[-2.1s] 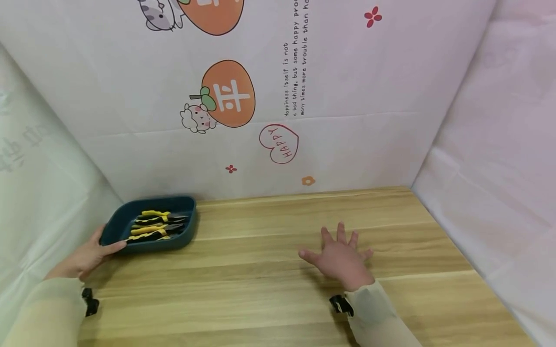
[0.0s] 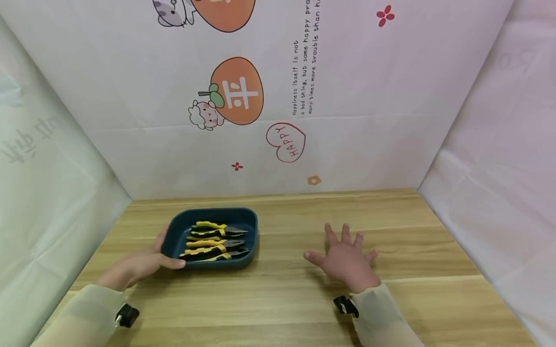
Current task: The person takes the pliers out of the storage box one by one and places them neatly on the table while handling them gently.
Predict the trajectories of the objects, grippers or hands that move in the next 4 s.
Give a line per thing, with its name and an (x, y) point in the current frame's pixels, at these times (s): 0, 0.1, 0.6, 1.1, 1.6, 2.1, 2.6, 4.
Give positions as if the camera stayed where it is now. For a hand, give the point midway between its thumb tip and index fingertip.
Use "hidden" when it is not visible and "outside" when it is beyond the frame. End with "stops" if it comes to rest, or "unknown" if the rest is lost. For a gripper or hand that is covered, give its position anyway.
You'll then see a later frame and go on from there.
dark teal storage box: (210, 238) (215, 240) (237, 246) (255, 254) (262, 256) (274, 258) stops
yellow-black needle-nose pliers: (218, 230) (223, 231) (243, 237) (260, 245) (265, 246) (275, 249) stops
yellow-black combination pliers: (215, 244) (221, 246) (242, 253) (260, 263) (266, 264) (277, 266) stops
left hand: (179, 241) (184, 242) (207, 249) (222, 257) (227, 259) (239, 262) stops

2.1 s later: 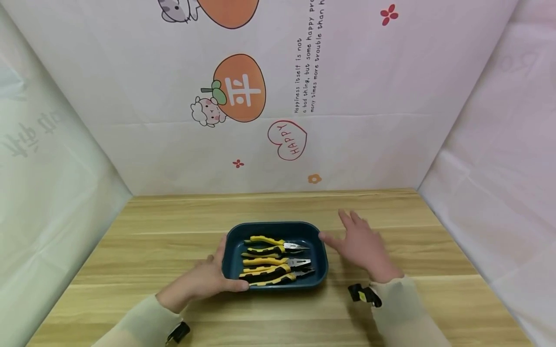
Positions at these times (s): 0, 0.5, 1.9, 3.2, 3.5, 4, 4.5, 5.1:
yellow-black needle-nose pliers: (276, 247) (275, 247) (275, 247) (270, 247) (268, 248) (265, 249) (271, 251) (274, 250)
right hand: (334, 221) (300, 212) (279, 229) (280, 254) (276, 257) (273, 255) (276, 243) (276, 242)

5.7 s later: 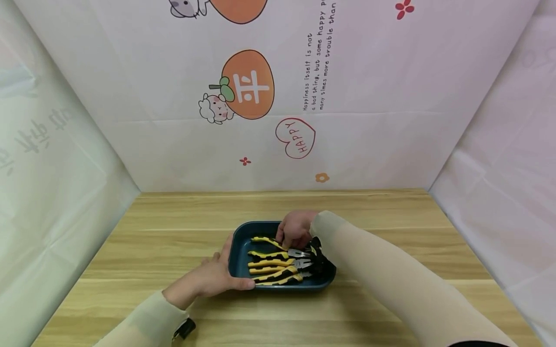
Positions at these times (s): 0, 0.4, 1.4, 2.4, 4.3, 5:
yellow-black needle-nose pliers: (281, 251) (283, 250) (345, 218) (379, 251) (380, 243) (380, 239)
right hand: (285, 244) (286, 243) (352, 214) (387, 250) (375, 261) (380, 257)

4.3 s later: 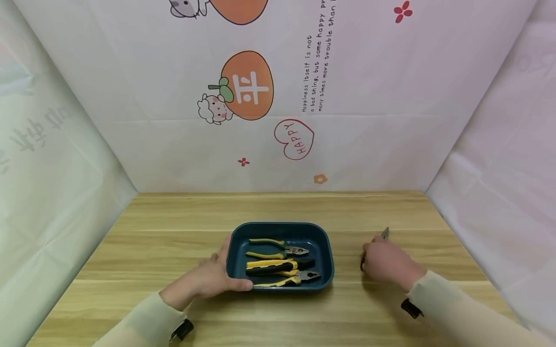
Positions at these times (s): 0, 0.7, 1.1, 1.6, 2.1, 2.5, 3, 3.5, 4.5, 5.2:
yellow-black needle-nose pliers: (378, 244) (378, 240) (380, 239) (404, 243) (452, 251) (452, 251) (452, 252) (457, 259) stops
right hand: (372, 262) (378, 259) (380, 259) (406, 261) (453, 267) (455, 268) (456, 267) (440, 225) (292, 225) (279, 241)

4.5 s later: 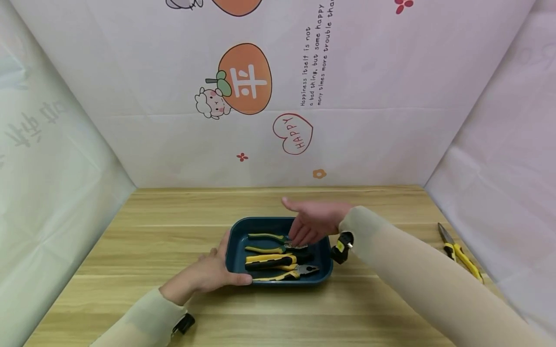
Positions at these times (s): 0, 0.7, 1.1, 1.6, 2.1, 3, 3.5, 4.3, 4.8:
yellow-black combination pliers: (280, 259) (280, 259) (281, 262) (277, 267) (274, 270) (274, 269) (273, 270) (275, 272) (279, 248)
right hand: (291, 220) (278, 237) (278, 239) (272, 250) (274, 256) (278, 264) (277, 264) (282, 269) (290, 247)

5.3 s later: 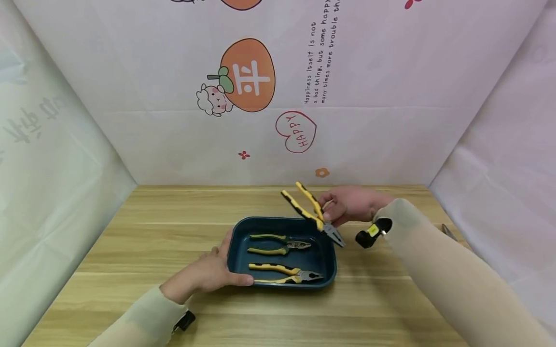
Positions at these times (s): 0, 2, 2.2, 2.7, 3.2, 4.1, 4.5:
yellow-black combination pliers: (316, 218) (361, 245) (362, 246) (348, 242) (367, 252) (424, 247) (434, 245)
right hand: (325, 219) (368, 246) (361, 248) (355, 248) (362, 274) (419, 264) (436, 265)

